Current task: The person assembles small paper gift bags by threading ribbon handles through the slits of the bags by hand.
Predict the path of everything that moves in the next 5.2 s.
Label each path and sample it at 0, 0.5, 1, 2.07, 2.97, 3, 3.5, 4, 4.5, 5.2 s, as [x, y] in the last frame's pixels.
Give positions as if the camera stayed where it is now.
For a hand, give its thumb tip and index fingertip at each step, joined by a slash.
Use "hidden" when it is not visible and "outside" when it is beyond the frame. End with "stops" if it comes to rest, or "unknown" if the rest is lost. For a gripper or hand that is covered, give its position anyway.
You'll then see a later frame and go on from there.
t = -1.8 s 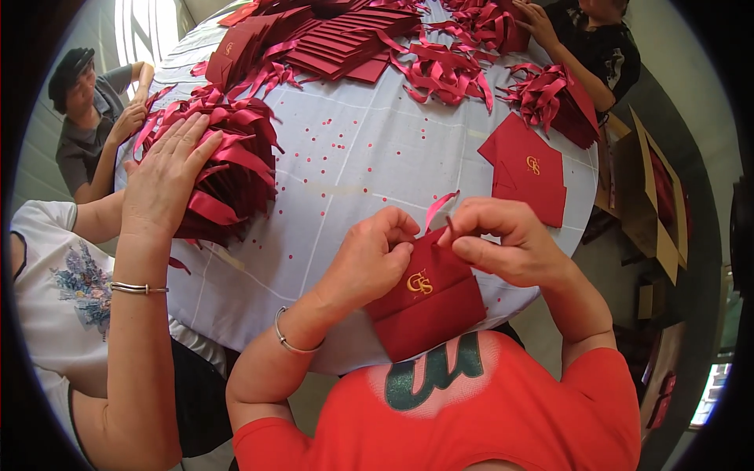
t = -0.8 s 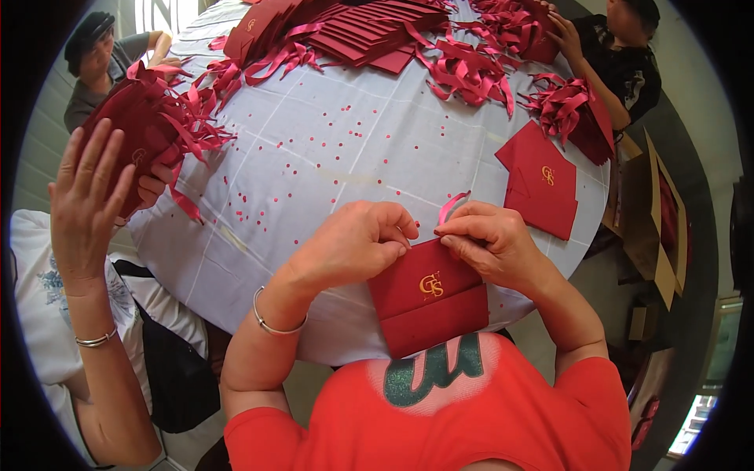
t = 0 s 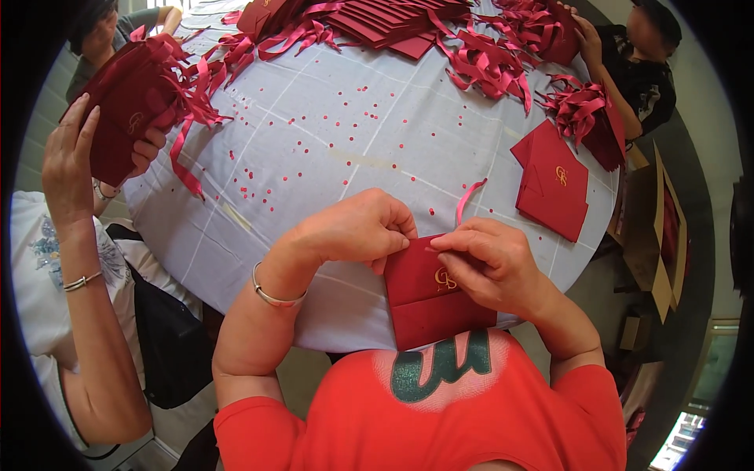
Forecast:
red paper gift bag with gold logo: [434, 294] [428, 297] [425, 301] [449, 290] [456, 289] [457, 289] [458, 288] [458, 290] [454, 285] [433, 297]
pink satin ribbon: [464, 205] [464, 205] [462, 203] hidden [443, 245] [445, 246] [448, 240] [437, 254] [431, 252] [424, 249]
left hand: [401, 244]/[408, 249] [403, 243]/[409, 251] [405, 241]/[412, 247] [416, 256]/[422, 246] [405, 264]/[417, 259] [406, 265]/[418, 260] [406, 263]/[418, 257] [415, 278]/[419, 259] [415, 262]/[415, 238] [406, 257]/[410, 235]
right hand: [446, 257]/[442, 242] [434, 260]/[438, 257] [439, 263]/[443, 262] [478, 260]/[444, 224] [421, 248]/[404, 236] [421, 250]/[404, 240] [414, 253]/[402, 228] [414, 185]/[415, 165] [431, 147]/[436, 140] [441, 186]/[447, 184]

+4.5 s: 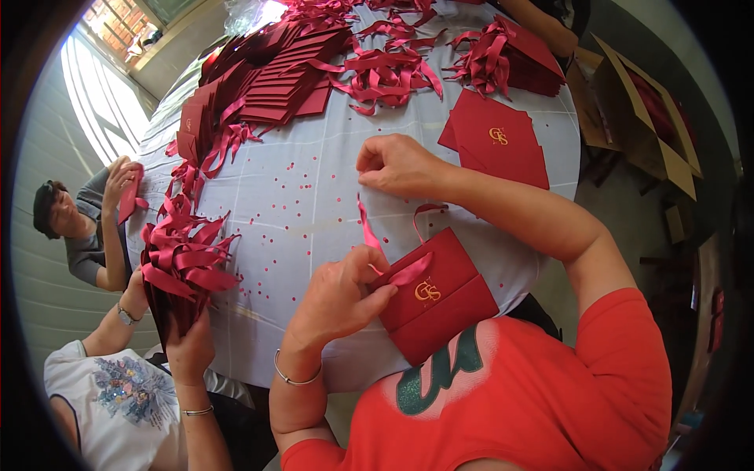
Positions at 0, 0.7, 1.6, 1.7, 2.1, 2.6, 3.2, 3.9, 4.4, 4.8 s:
red paper gift bag with gold logo: [434, 296] [420, 313] [381, 328] [381, 330] [380, 331] [398, 323] [387, 320] stops
pink satin ribbon: [411, 272] [403, 270] [376, 270] [376, 268] [380, 255] [399, 290] [399, 286] [400, 287] [399, 286] [395, 282]
left hand: [390, 292]/[379, 273] [381, 291]/[375, 271] [354, 276]/[359, 260] [355, 276]/[359, 262] [358, 278]/[360, 270] [379, 303]/[374, 276] [416, 321]/[351, 270] unknown
right hand: [364, 185]/[367, 175] [389, 213]/[397, 207] [380, 293]/[388, 275] [378, 289]/[386, 276] [382, 295]/[390, 284] [423, 230]/[413, 227] [415, 216]/[409, 208] [416, 213]/[395, 209] [411, 204]/[409, 196] [419, 204]/[416, 196]

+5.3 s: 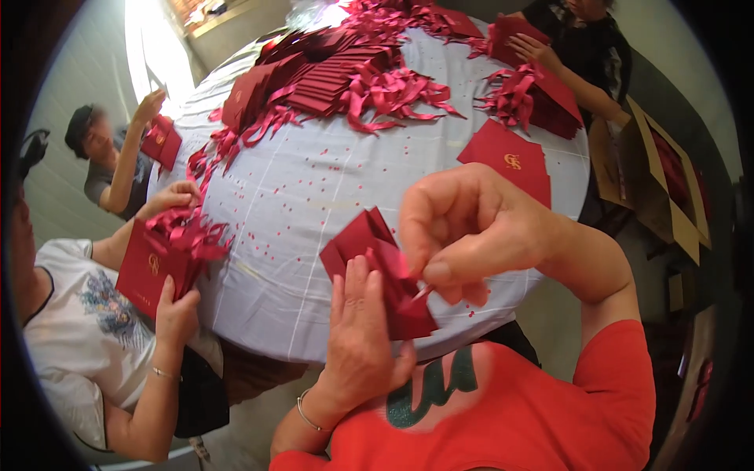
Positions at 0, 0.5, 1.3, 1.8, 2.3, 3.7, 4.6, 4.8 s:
red paper gift bag with gold logo: [379, 273] [398, 253] [402, 266] [403, 270] [402, 276] [404, 284] stops
pink satin ribbon: [398, 268] [352, 200] stops
pink satin ribbon: hidden hidden [428, 121] [409, 131] [395, 172] [414, 191] [413, 192] [407, 185]
left hand: [402, 334]/[373, 271] [338, 251]/[332, 210] [395, 246]/[390, 226] [394, 244]/[387, 226] [391, 234]/[391, 228] [393, 239]/[394, 236] [397, 243]/[397, 241] [406, 248]/[397, 243]
right hand: [425, 285]/[414, 271] [406, 84]/[403, 95] [440, 127]/[440, 120] [432, 160]/[427, 156] [438, 253]/[430, 238] [416, 245]/[420, 239] [412, 244]/[414, 233] [411, 229]/[411, 223]

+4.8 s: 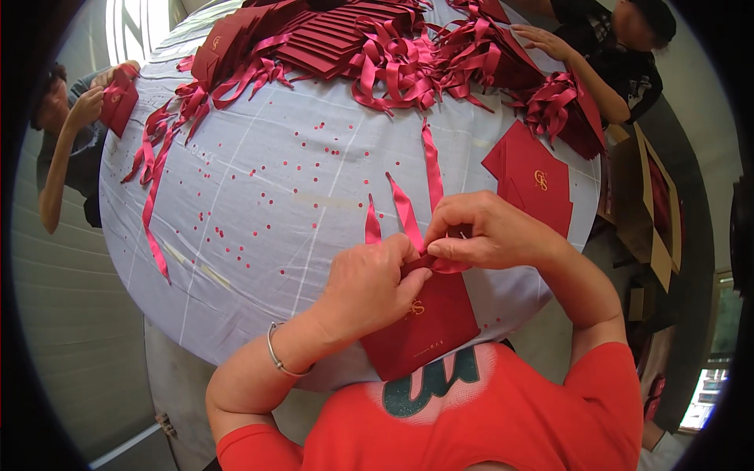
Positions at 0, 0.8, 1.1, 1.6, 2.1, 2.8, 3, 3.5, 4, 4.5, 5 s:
pink satin ribbon: [435, 198] [462, 272] [464, 281] [453, 248] [448, 244] [442, 249] [439, 234] [403, 273] [390, 298] [454, 232] [456, 250]
left hand: [420, 272]/[410, 263] [432, 283]/[419, 273] [438, 291]/[422, 284] [428, 284]/[415, 276] [427, 283]/[414, 274] [420, 274]/[415, 258] [416, 270]/[418, 255] [426, 270]/[434, 273] [430, 283]/[433, 266] [424, 268]/[424, 257] [425, 270]/[423, 261]
right hand: [433, 254]/[433, 246] [439, 260]/[434, 264] [447, 271]/[442, 279] [413, 248]/[419, 251] [400, 181]/[406, 189] [440, 224]/[451, 242] [441, 227]/[447, 230] [420, 280]/[408, 273] [412, 317]/[376, 280] [451, 234]/[444, 201] [479, 192]/[456, 161]

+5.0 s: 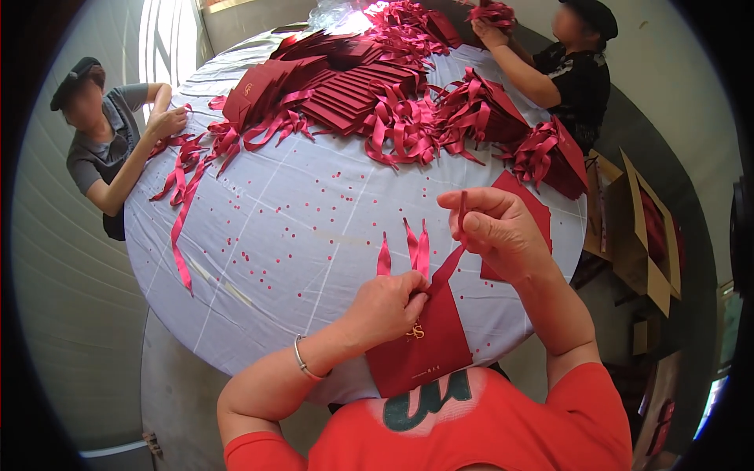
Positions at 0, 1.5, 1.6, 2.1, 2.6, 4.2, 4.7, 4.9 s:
pink satin ribbon: [447, 268] [432, 290] [433, 291] [424, 281] [416, 271] [429, 339] [425, 336] [418, 321]
left hand: [424, 296]/[422, 289] [366, 304]/[384, 294] [368, 306]/[387, 297] [373, 309]/[385, 306] [373, 307]/[381, 305] [384, 327]/[395, 319] [384, 326]/[388, 318] [386, 329]/[388, 320]
right hand: [462, 221]/[446, 200] [437, 294]/[438, 286] [438, 295]/[439, 286] [430, 294]/[430, 286] [402, 318]/[400, 312] [387, 311]/[373, 306] [388, 297]/[381, 281] [382, 267]/[380, 249]

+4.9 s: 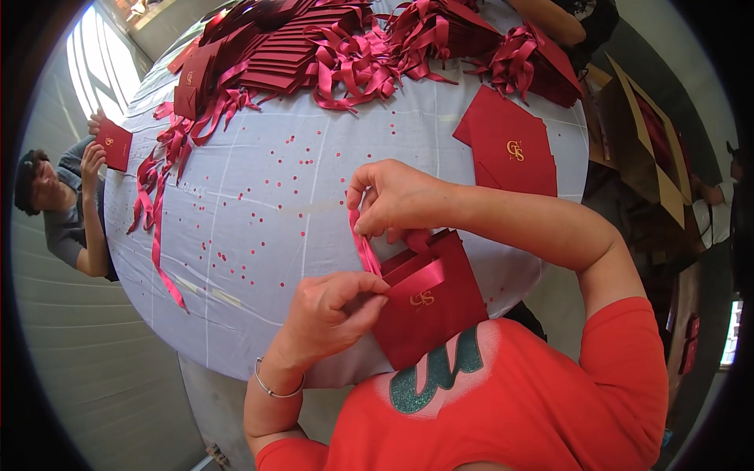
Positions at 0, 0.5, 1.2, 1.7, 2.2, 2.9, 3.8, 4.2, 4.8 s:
red paper gift bag with gold logo: [428, 303] [415, 306] [421, 304] [422, 302] [417, 299] [412, 303] [252, 165] [233, 164] [243, 157]
pink satin ribbon: [357, 233] [357, 233] [357, 233] [357, 233] [357, 233] [361, 217] hidden hidden hidden
pink satin ribbon: [417, 280] [400, 275] [407, 265] [405, 261] [399, 258] [393, 264] [197, 145] [229, 133] [235, 121]
red paper gift bag with gold logo: [514, 151] [514, 151] [514, 151] [514, 151] [514, 151] [514, 151] [514, 151] [510, 159] [443, 229]
left hand: [380, 300]/[380, 291] [363, 281]/[356, 274] [372, 286]/[362, 262] [374, 271]/[364, 259] [378, 269]/[368, 256] [381, 272]/[371, 256] [172, 172]/[167, 162] [205, 136]/[193, 124] [395, 201]/[390, 184]
right hand: [362, 229]/[357, 209] [393, 173]/[400, 169] [412, 223]/[411, 218] [439, 251]/[436, 238] [436, 252]/[442, 242] [381, 230]/[382, 224] [512, 148]/[514, 146] [498, 176]/[507, 133] [426, 289]/[430, 250]

